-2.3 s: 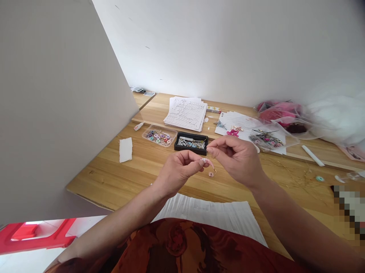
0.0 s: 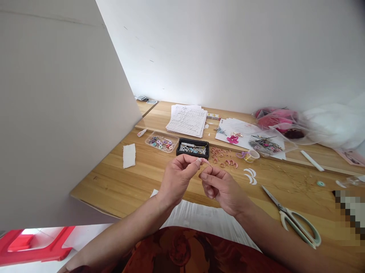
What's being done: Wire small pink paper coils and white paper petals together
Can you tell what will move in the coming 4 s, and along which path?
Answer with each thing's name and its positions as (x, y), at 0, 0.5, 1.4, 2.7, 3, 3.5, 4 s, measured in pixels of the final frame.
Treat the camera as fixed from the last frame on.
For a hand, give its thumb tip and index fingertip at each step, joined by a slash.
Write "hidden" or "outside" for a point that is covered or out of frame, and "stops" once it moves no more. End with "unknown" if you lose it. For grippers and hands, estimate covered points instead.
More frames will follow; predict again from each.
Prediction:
small pink paper coil piece with thin wire: (204, 162) (202, 162) (211, 170) (206, 186) (206, 192) (209, 209) (216, 239)
left hand: (203, 159)/(200, 165) (203, 160)/(199, 166) (214, 169)/(208, 174) (208, 190)/(203, 189) (209, 194)/(204, 195) (207, 206)/(204, 207) (221, 239)/(209, 239)
right hand: (201, 174)/(206, 180) (200, 175)/(205, 182) (212, 171)/(213, 171) (207, 196)/(204, 193) (207, 208)/(205, 208) (219, 221)/(219, 225) (217, 218)/(221, 223)

